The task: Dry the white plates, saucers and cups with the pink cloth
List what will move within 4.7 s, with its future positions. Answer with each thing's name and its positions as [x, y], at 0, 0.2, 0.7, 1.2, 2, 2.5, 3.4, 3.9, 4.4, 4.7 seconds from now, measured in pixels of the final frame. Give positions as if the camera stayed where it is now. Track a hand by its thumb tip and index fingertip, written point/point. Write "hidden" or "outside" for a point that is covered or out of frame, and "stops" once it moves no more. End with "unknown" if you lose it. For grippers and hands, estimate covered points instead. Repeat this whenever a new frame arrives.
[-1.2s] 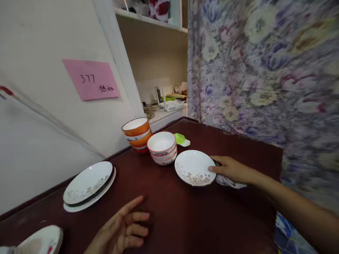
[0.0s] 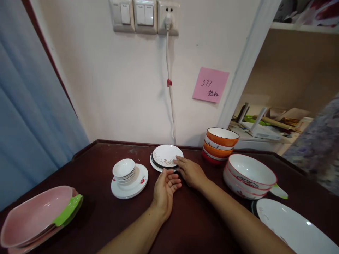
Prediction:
small white plate with brown flowers: [167, 155] [169, 156] [171, 157] [181, 174] [186, 179] [187, 182] [188, 182] [188, 182] [187, 183] [185, 177]
pink cloth: hidden hidden hidden [198, 156] [206, 162] [200, 171] [200, 171] [199, 171] [199, 172] [208, 158]
left hand: [165, 170]/[172, 172] [166, 170]/[173, 172] [164, 168]/[173, 168] [166, 169]/[178, 166] [168, 171]/[182, 167] [175, 175]/[183, 169] [175, 176]/[183, 168] [175, 175]/[184, 168] [174, 173]/[183, 168] [167, 170]/[179, 165]
right hand: [180, 168]/[174, 161] [177, 167]/[173, 164] [179, 167]/[176, 166] [194, 163]/[191, 160] [199, 160]/[200, 156] [196, 161]/[198, 164] [196, 161]/[197, 163] [196, 161]/[197, 163] [197, 161]/[196, 161] [209, 151]/[207, 145]

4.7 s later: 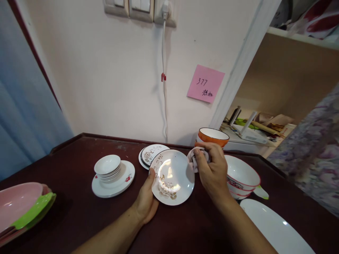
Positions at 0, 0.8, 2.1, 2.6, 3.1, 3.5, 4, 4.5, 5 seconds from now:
small white plate with brown flowers: [172, 177] [172, 177] [181, 176] [171, 168] [176, 171] [165, 161] [167, 166] [169, 172] [170, 175]
pink cloth: [196, 158] [183, 155] [192, 161] [189, 160] [194, 161] [181, 171] [182, 169] [178, 163] [177, 174]
left hand: [154, 169]/[168, 165] [153, 168]/[170, 166] [170, 183]/[176, 173] [169, 175]/[170, 166] [169, 177]/[171, 172] [165, 173]/[163, 163] [162, 171]/[161, 165] [159, 168]/[164, 165] [156, 167]/[166, 164]
right hand: [198, 151]/[196, 144] [181, 173]/[173, 171] [190, 161]/[186, 153] [187, 159]/[185, 155] [195, 158]/[192, 150] [180, 165]/[182, 162] [181, 167]/[185, 158] [180, 170]/[176, 153] [184, 177]/[171, 172]

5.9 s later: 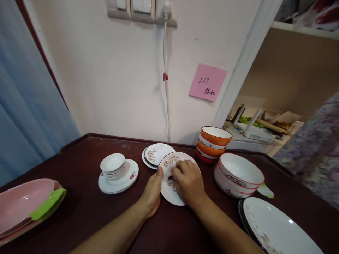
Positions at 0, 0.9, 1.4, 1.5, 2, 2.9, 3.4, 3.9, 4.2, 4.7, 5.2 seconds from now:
small white plate with brown flowers: [179, 179] [178, 177] [180, 184] [179, 179] [171, 169] [175, 164] [176, 176] [180, 176] [173, 167] [188, 193] [167, 157]
pink cloth: [172, 179] [160, 188] [172, 173] [162, 189] [159, 191] [200, 155] [188, 158] [173, 159] [192, 165] [188, 159] [189, 149]
left hand: [162, 166]/[172, 165] [158, 165]/[170, 169] [162, 167]/[173, 169] [159, 166]/[170, 171] [156, 163]/[167, 167] [166, 173]/[165, 158] [177, 183]/[176, 168] [173, 178]/[177, 173] [174, 176]/[171, 160] [175, 199]/[185, 181] [159, 155]/[158, 146]
right hand: [174, 173]/[171, 172] [165, 191]/[157, 187] [182, 172]/[174, 169] [168, 187]/[160, 184] [161, 192]/[159, 189] [193, 155]/[193, 149] [188, 158]/[188, 150] [174, 171]/[166, 159] [195, 154]/[190, 153] [188, 161]/[182, 156] [190, 156]/[186, 142]

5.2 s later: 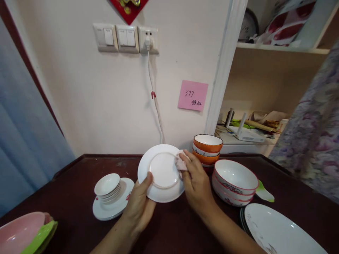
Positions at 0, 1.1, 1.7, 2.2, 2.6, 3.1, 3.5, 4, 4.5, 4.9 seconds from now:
small white plate with brown flowers: [162, 173] [160, 169] [159, 169] [167, 179] [153, 164] [169, 169] [162, 175] [172, 181] [172, 187] [171, 187]
pink cloth: [181, 162] [149, 187] [151, 181] [160, 171] [179, 180] [189, 196] [196, 165] [156, 184] [165, 170] [161, 177]
left hand: [153, 171]/[153, 161] [140, 162]/[155, 161] [140, 164]/[158, 165] [147, 167]/[161, 165] [158, 177]/[154, 166] [145, 165]/[143, 155] [148, 168]/[155, 165] [152, 172]/[162, 170] [154, 171]/[163, 168] [155, 170]/[164, 169]
right hand: [184, 169]/[178, 155] [154, 223]/[148, 218] [157, 208]/[144, 199] [163, 198]/[150, 186] [183, 172]/[175, 175] [186, 167]/[180, 164] [201, 157]/[199, 153] [163, 207]/[150, 190] [168, 189]/[159, 172] [165, 194]/[153, 188]

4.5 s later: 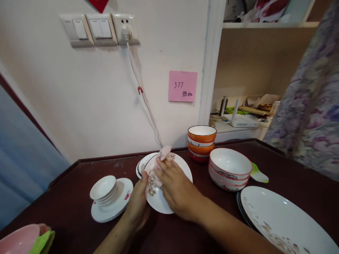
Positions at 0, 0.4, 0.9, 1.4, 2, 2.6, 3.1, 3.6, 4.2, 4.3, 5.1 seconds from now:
small white plate with brown flowers: [167, 183] [166, 183] [160, 179] [164, 181] [172, 192] [164, 164] [159, 169] [161, 176] [158, 173] [166, 181] [165, 177]
pink cloth: [159, 167] [154, 175] [178, 165] [178, 159] [175, 161] [185, 165] [180, 170] [181, 164] [170, 166] [173, 161] [149, 202]
left hand: [147, 170]/[158, 165] [148, 169]/[159, 166] [150, 174]/[150, 164] [155, 175]/[158, 164] [164, 177]/[165, 169] [149, 171]/[151, 157] [159, 175]/[156, 164] [150, 168]/[154, 163] [146, 169]/[153, 162] [151, 172]/[160, 166] [146, 170]/[159, 170]
right hand: [163, 185]/[153, 170] [160, 191]/[147, 187] [178, 160]/[175, 154] [182, 162]/[175, 149] [172, 165]/[171, 152] [181, 155]/[183, 149] [178, 160]/[179, 156] [177, 159]/[177, 152] [176, 166]/[168, 154] [175, 167]/[167, 156] [157, 205]/[147, 199]

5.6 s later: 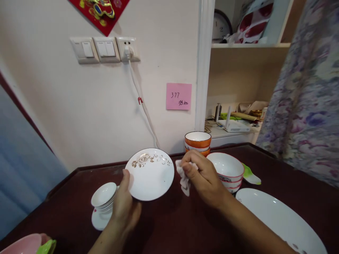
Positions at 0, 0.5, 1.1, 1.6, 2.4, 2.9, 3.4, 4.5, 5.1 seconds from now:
small white plate with brown flowers: [149, 174] [172, 192] [170, 193] [163, 186] [169, 194] [162, 173] [158, 176] [172, 190] [150, 172]
pink cloth: [184, 176] [153, 169] [165, 171] [170, 171] [167, 175] [156, 191] [185, 164] [186, 158] [162, 180]
left hand: [131, 170]/[140, 164] [151, 177]/[159, 172] [155, 177]/[163, 176] [151, 175]/[159, 174] [154, 176]/[162, 176] [137, 167]/[154, 166] [145, 176]/[141, 164] [159, 186]/[161, 173] [139, 173]/[144, 166]
right hand: [178, 169]/[177, 172] [160, 194]/[150, 173] [168, 185]/[160, 175] [172, 175]/[167, 170] [169, 181]/[163, 176] [162, 196]/[151, 189] [183, 157]/[180, 153] [178, 160]/[177, 156] [165, 189]/[158, 182]

